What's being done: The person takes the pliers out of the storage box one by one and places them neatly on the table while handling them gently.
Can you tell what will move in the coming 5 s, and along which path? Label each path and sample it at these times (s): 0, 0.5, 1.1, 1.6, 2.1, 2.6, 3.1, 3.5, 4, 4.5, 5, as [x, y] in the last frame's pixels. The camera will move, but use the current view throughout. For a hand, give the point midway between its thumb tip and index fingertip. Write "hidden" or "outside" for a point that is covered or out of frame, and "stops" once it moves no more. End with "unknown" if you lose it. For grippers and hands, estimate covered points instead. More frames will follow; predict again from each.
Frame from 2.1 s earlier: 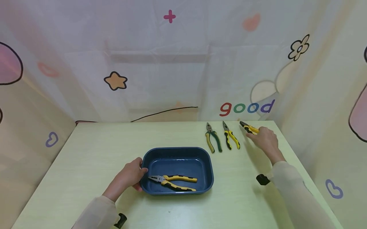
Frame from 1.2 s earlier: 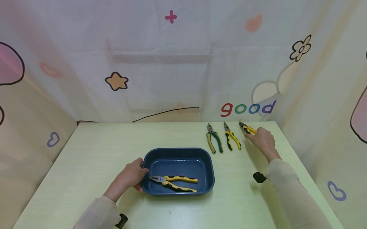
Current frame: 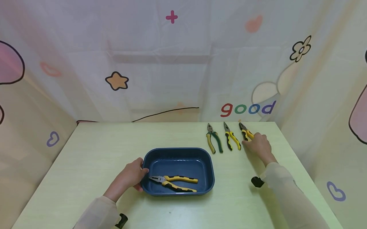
right hand: [246, 140] [244, 141] [244, 142] [244, 143] [246, 143] [245, 137] [235, 134] [230, 134] [219, 139] [206, 151] [198, 159]

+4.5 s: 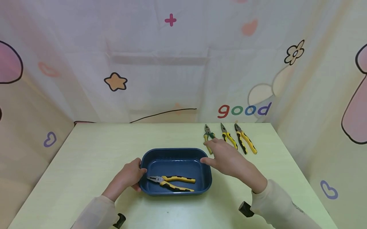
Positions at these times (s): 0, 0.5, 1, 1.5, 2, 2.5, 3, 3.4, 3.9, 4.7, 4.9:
right hand: [204, 151] [196, 159] [190, 167] [187, 172] [183, 179] [183, 179] [182, 177] [179, 177] [179, 176] [173, 173] [173, 173]

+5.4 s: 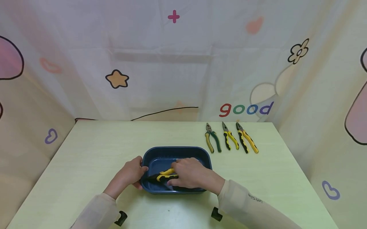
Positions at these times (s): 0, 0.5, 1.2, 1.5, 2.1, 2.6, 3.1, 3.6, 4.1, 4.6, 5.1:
yellow and black pliers: [167, 174] [170, 174] [179, 171] [181, 170] [189, 165] [199, 159] [211, 151] [227, 143] [239, 139] [250, 135] [260, 133]
right hand: [174, 173] [176, 173] [185, 170] [187, 169] [194, 164] [204, 158] [216, 153] [231, 147] [240, 142] [252, 135] [260, 133]

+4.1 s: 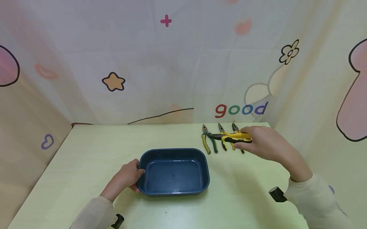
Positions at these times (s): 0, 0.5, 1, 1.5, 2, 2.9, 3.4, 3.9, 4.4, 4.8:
yellow and black pliers: [233, 138] [244, 134] [253, 131] [261, 128] [266, 128] [270, 127] [270, 128] [268, 130] [266, 132] [263, 134]
right hand: [235, 141] [245, 135] [254, 132] [262, 131] [266, 130] [270, 130] [268, 132] [266, 133] [263, 135] [260, 137]

